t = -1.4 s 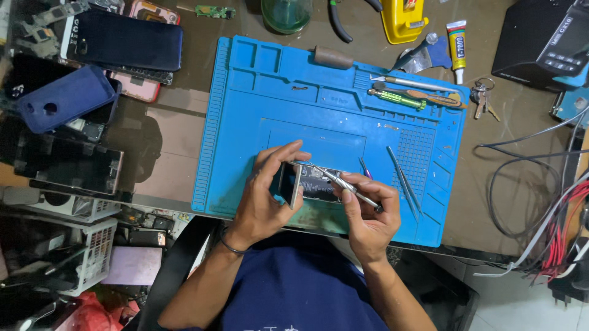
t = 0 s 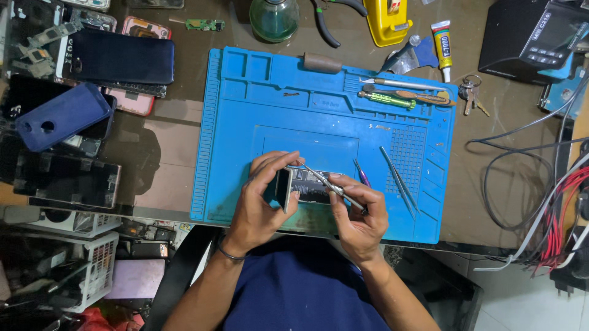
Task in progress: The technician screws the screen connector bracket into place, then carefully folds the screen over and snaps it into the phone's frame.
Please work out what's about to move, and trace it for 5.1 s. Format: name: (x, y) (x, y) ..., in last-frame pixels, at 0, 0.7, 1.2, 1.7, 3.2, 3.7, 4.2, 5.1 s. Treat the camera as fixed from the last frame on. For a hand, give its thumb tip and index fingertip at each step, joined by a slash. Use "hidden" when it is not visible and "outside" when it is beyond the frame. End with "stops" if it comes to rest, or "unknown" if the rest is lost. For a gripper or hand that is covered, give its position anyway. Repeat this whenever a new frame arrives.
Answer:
silver precision screwdriver: (335, 188) (335, 189) (334, 188) (334, 189) (332, 190) (332, 190) (333, 190) (328, 199)
left hand: (297, 199)/(298, 158) (297, 198)/(297, 158) (298, 198)/(297, 157) (297, 199)/(298, 158) (296, 199)/(296, 158) (296, 199)/(297, 158) (296, 201)/(294, 155) (277, 208)/(283, 166)
right hand: (334, 200)/(348, 197) (334, 200)/(348, 198) (332, 200)/(346, 200) (331, 201)/(344, 200) (331, 202)/(344, 200) (330, 202)/(344, 201) (332, 202)/(346, 200) (323, 207)/(333, 202)

